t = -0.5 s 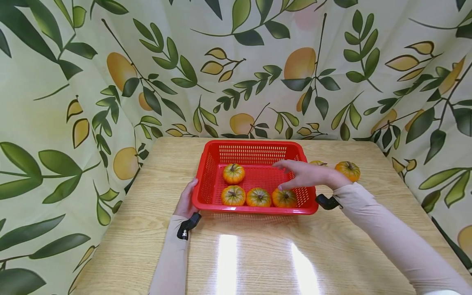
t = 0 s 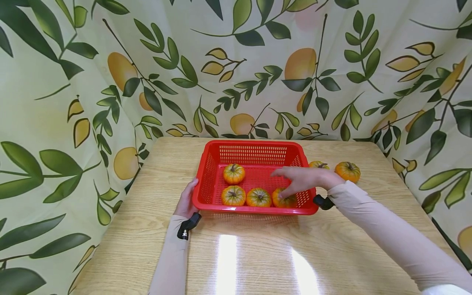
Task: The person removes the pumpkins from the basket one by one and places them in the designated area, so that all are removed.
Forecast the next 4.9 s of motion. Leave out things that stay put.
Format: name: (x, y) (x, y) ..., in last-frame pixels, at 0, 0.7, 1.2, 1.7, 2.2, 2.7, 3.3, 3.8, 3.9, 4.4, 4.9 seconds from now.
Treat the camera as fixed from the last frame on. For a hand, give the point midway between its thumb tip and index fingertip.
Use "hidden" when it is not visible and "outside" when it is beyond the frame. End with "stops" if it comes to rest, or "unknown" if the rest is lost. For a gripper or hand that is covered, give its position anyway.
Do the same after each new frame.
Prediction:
small orange pumpkin: (284, 198) (284, 198) (284, 198) (284, 198) (284, 198) (283, 197) (283, 196) (281, 187) (281, 185) (285, 170) (296, 164)
right hand: (277, 188) (279, 198) (281, 201) (281, 198) (282, 195) (286, 196) (285, 192) (287, 182) (287, 180) (291, 165) (301, 159)

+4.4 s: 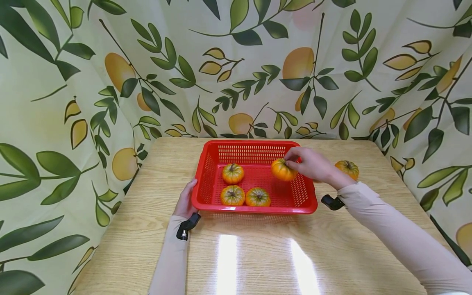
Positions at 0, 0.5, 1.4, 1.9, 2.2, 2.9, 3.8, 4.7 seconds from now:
small orange pumpkin: (284, 170) (294, 163) (309, 158) (318, 157) (326, 158) (339, 158) (360, 159) (370, 163)
right hand: (289, 164) (299, 158) (318, 150) (326, 148) (334, 149) (349, 149) (372, 151) (384, 156)

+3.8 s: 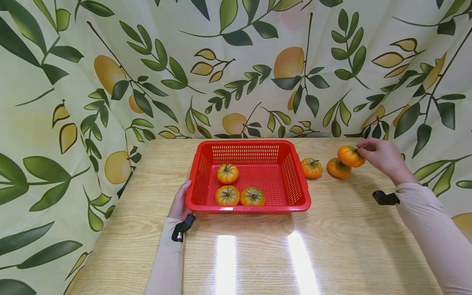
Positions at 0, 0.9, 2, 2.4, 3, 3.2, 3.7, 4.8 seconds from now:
small orange pumpkin: (351, 156) (361, 159) (369, 166) (368, 168) (367, 170) (365, 170) stops
right hand: (362, 148) (374, 152) (384, 160) (383, 162) (382, 164) (380, 164) (372, 167) (376, 159)

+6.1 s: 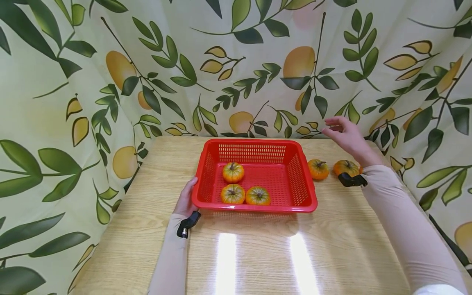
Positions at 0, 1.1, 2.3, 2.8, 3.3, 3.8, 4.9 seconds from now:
right hand: (328, 124) (285, 134) (258, 160) (255, 171) (252, 182) (252, 192) (253, 198)

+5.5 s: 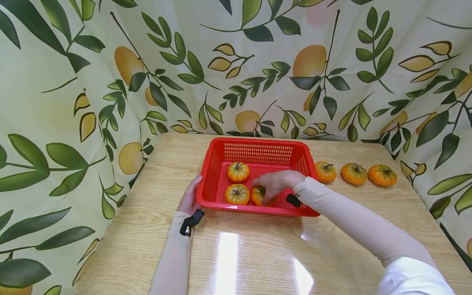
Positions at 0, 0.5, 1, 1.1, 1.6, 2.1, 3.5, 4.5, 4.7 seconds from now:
small orange pumpkin: (262, 195) (262, 194) (264, 190) (265, 189) (265, 183) (265, 179) (287, 170) (308, 166) (311, 167)
right hand: (259, 199) (260, 199) (262, 193) (262, 193) (261, 187) (261, 183) (283, 172) (305, 165) (308, 165)

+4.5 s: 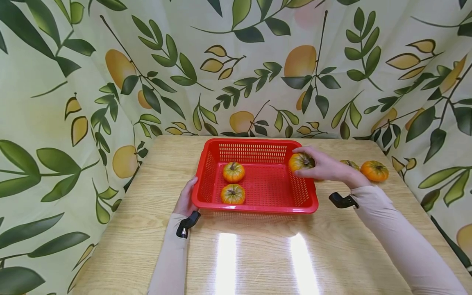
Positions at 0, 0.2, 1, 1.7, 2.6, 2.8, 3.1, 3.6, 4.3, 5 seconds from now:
small orange pumpkin: (301, 164) (304, 164) (321, 163) (328, 172) (326, 187) (326, 190) (325, 191) (324, 193) stops
right hand: (298, 163) (301, 163) (316, 160) (326, 169) (323, 184) (323, 186) (322, 188) (322, 190) (322, 192) (324, 189)

